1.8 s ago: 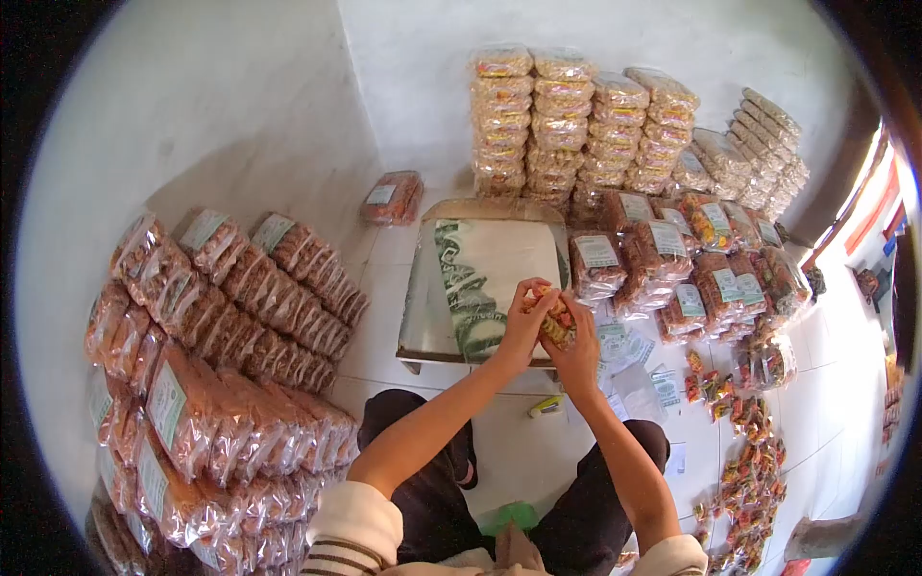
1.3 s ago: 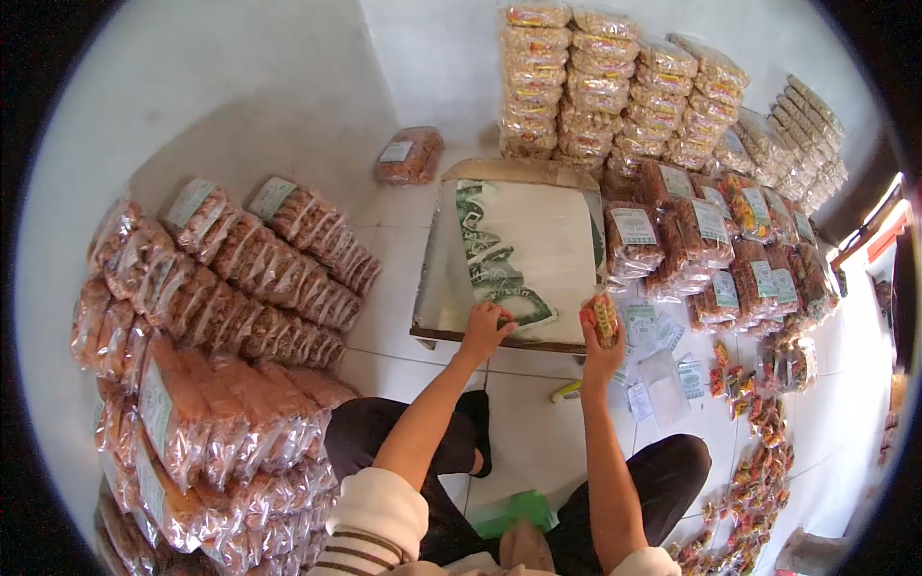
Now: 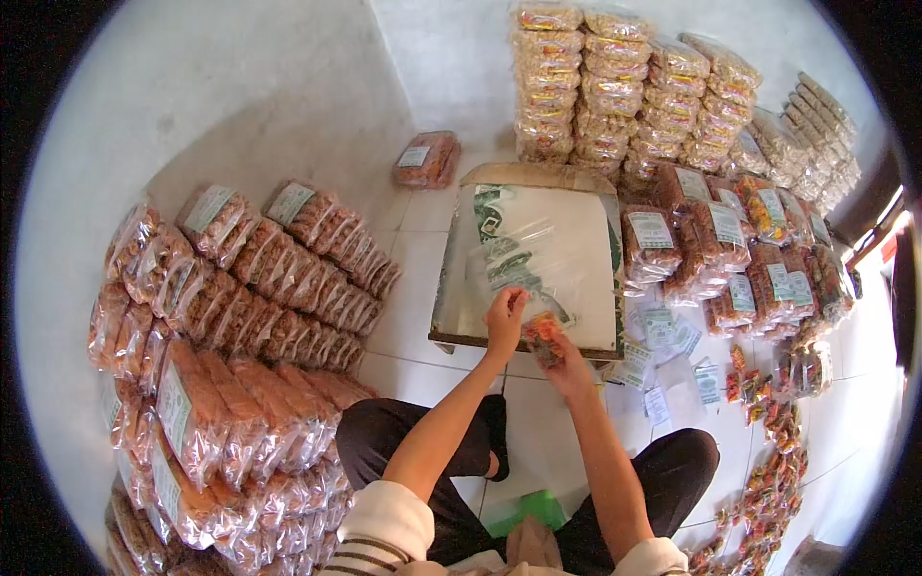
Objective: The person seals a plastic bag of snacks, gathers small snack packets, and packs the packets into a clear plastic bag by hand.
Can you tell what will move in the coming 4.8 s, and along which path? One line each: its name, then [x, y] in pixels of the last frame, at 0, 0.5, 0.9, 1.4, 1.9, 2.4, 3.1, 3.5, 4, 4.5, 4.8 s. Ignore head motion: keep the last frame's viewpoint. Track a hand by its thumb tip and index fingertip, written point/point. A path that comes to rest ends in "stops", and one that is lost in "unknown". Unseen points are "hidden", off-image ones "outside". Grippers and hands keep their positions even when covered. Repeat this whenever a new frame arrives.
bunch of colorful snack packets: [543, 338] [549, 336] [553, 327] [564, 287] [561, 300] [577, 273] [561, 288] [566, 285] [565, 271] stops
clear plastic bag: [519, 269] [516, 282] [517, 275] [540, 295] [543, 297] [565, 340] [567, 307] [566, 312] [567, 314] [565, 306] [573, 306]
left hand: [525, 293]/[523, 294] [501, 290]/[502, 291] [531, 310]/[527, 307] [560, 346]/[559, 350] [539, 320]/[530, 322] [562, 398]/[546, 380] [546, 302]/[541, 294] [545, 302]/[545, 285] [548, 302]/[552, 284] [550, 307]/[555, 284] [596, 298]/[603, 265]
right hand: [556, 329]/[546, 321] [542, 345]/[562, 328] [568, 325]/[559, 316] [569, 289]/[570, 277] [567, 303]/[562, 293] [573, 276]/[584, 261] [549, 298]/[574, 284] [556, 291]/[580, 282] [569, 296]/[584, 292] [575, 394]/[574, 369] [692, 443]/[698, 421]

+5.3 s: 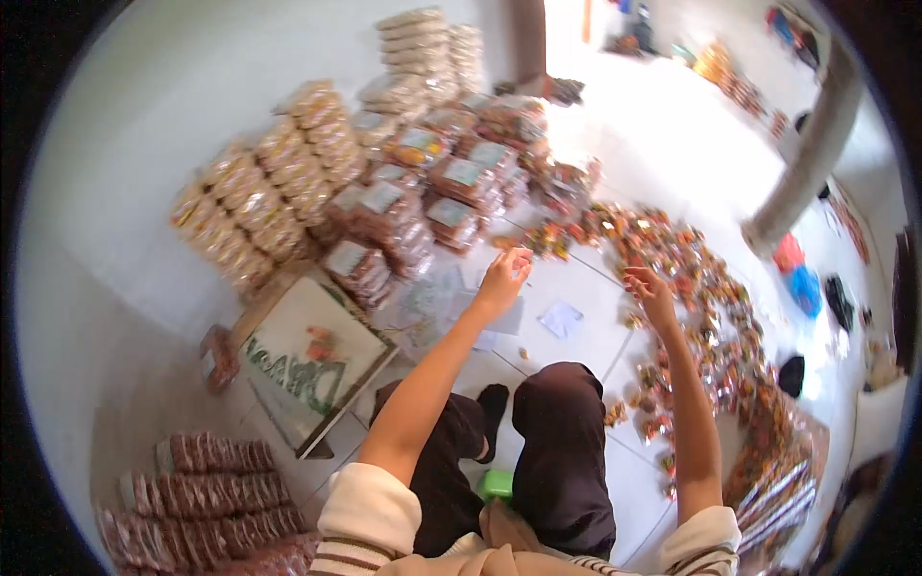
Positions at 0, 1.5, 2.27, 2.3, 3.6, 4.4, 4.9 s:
bunch of colorful snack packets: hidden [637, 264] hidden hidden [487, 247] [353, 298] [308, 340]
left hand: [530, 268]/[529, 253] [634, 276]/[624, 250] [565, 292]/[556, 285] [563, 296]/[553, 287] [491, 275]/[463, 218] [339, 277]/[336, 266] [291, 324]/[283, 317]
right hand: [629, 279]/[625, 272] [674, 286]/[683, 274] [575, 286]/[574, 283] [574, 290]/[574, 289] [506, 229]/[498, 226] [360, 323]/[353, 256] [323, 369]/[299, 318]

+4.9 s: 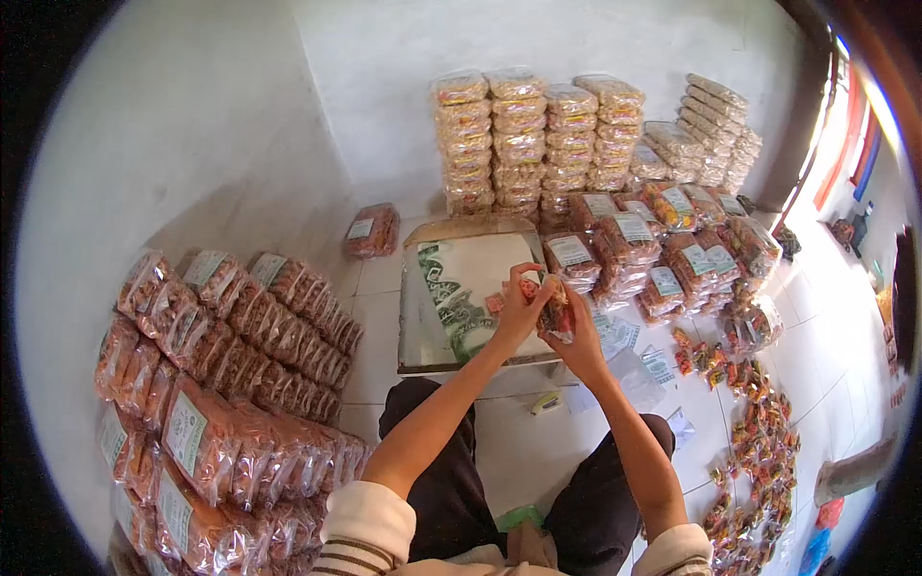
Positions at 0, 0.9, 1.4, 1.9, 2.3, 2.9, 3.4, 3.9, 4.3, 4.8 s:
clear plastic bag: [491, 325] [491, 325] [491, 325] [506, 339] [505, 335] [506, 333] [510, 329] [501, 326] stops
bunch of colorful snack packets: [552, 307] [547, 319] [639, 364] [588, 404] [557, 388] [561, 394] [542, 389] [502, 342] [493, 346] [489, 321]
left hand: [551, 283]/[539, 269] [547, 292]/[531, 286] [555, 403]/[541, 381] [534, 399]/[533, 393] [536, 389]/[527, 382] [536, 379]/[532, 380] [533, 367]/[536, 359] [533, 379]/[542, 366] [467, 315]/[468, 326] [468, 320]/[476, 322]
right hand: [542, 340]/[562, 284] [532, 334]/[560, 292] [629, 366]/[650, 365] [581, 403]/[600, 405] [553, 394]/[576, 383] [554, 393]/[573, 391] [533, 393]/[554, 384] [503, 350]/[511, 328] [487, 358]/[504, 331] [484, 328]/[502, 303]

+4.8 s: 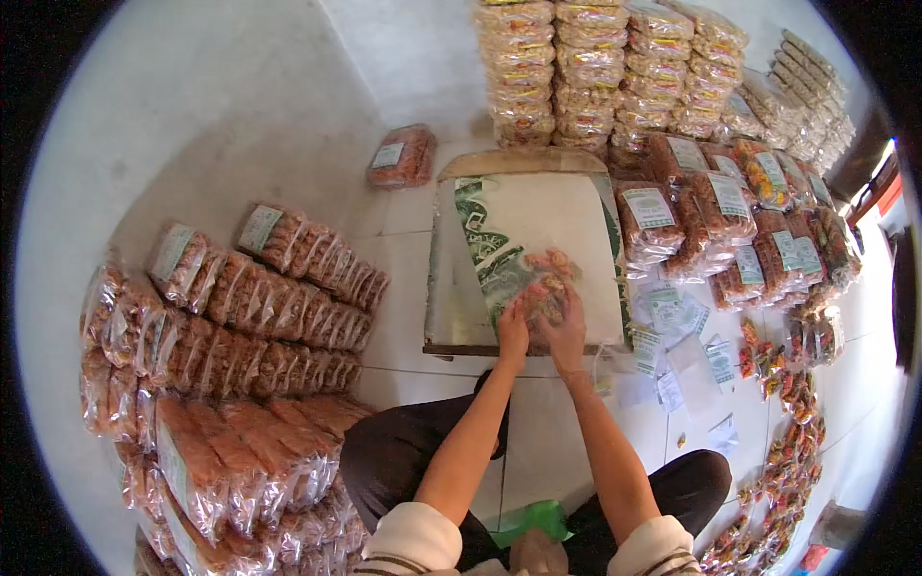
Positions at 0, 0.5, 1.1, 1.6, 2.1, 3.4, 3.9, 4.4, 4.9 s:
clear plastic bag: [553, 311] [548, 308] [548, 306] [546, 295] [535, 290] stops
bunch of colorful snack packets: [543, 301] [527, 290] [520, 276] stops
bunch of colorful snack packets: hidden hidden hidden hidden hidden [725, 524] [794, 467] [789, 407] [711, 340]
left hand: [515, 296]/[526, 296] [537, 296]/[517, 292] [530, 296]/[506, 291] [547, 277]/[532, 269] [792, 448]/[793, 440] [717, 531]/[738, 511] [802, 434]/[798, 438] [799, 365]/[802, 385] [715, 321]/[692, 260]
right hand: [537, 314]/[563, 281] [528, 304]/[549, 272] [538, 305]/[552, 278] [618, 423]/[614, 398] [791, 511]/[796, 500] [711, 551]/[713, 560] [790, 490]/[825, 476] [741, 443]/[797, 432] [676, 366]/[741, 323]

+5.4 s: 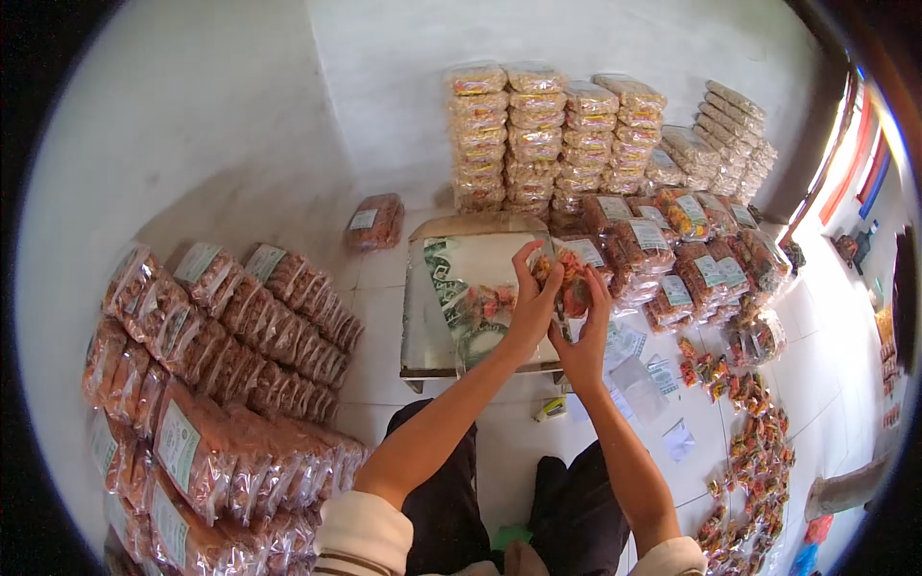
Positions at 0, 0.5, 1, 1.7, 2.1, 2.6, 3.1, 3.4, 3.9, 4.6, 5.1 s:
clear plastic bag: [487, 325] [487, 325] [487, 325] [494, 332] [495, 332] [499, 336] [500, 344] [501, 350] [503, 358] [506, 358] [511, 359]
bunch of colorful snack packets: [562, 285] [541, 311] [502, 329] [563, 373] [511, 458] [518, 406] [512, 374] [505, 366] [494, 350] [488, 342] [494, 341]
left hand: [558, 265]/[539, 245] [536, 289]/[531, 279] [490, 301]/[491, 300] [496, 381]/[483, 342] [477, 410]/[479, 395] [494, 390]/[489, 388] [512, 401]/[509, 395] [461, 325]/[465, 328] [470, 323]/[468, 322] [493, 336]/[479, 329] [494, 337]/[478, 331]
right hand: [549, 322]/[590, 271] [530, 339]/[559, 289] [489, 357]/[511, 305] [547, 378]/[577, 361] [518, 453]/[517, 447] [521, 407]/[526, 399] [506, 377]/[525, 364] [493, 374]/[517, 357] [488, 361]/[498, 338] [480, 360]/[502, 335] [491, 363]/[504, 339]

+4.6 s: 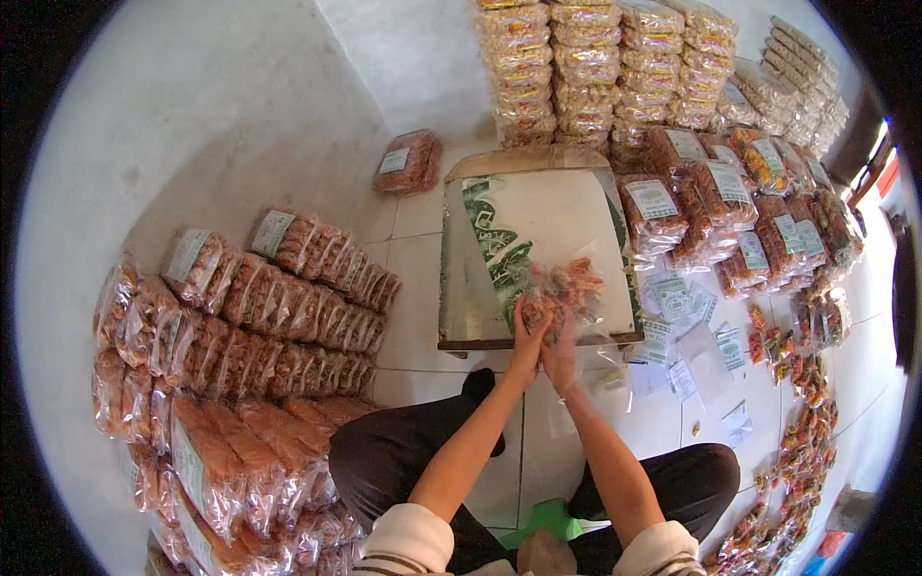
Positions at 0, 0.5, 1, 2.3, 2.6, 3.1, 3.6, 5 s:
clear plastic bag: [562, 320] [568, 319] [559, 314] [574, 298] [574, 298] [573, 295] [570, 299] [570, 291]
bunch of colorful snack packets: [543, 281] [543, 281] [543, 281] hidden hidden hidden hidden [542, 255]
bunch of colorful snack packets: [542, 314] [548, 312] [545, 303] [560, 294] [559, 295] [558, 303] [556, 312] [558, 295]
left hand: [547, 310]/[530, 295] [549, 310]/[529, 296] [543, 317]/[517, 299] [574, 240]/[569, 229] [574, 238]/[573, 230] [578, 253]/[581, 229] [584, 275]/[593, 246] [544, 268]/[538, 250]
right hand: [531, 336]/[558, 304] [545, 338]/[562, 308] [547, 325]/[558, 300] [580, 293]/[595, 268] [572, 287]/[596, 269] [579, 293]/[597, 274] [587, 291]/[593, 269] [568, 296]/[578, 300]

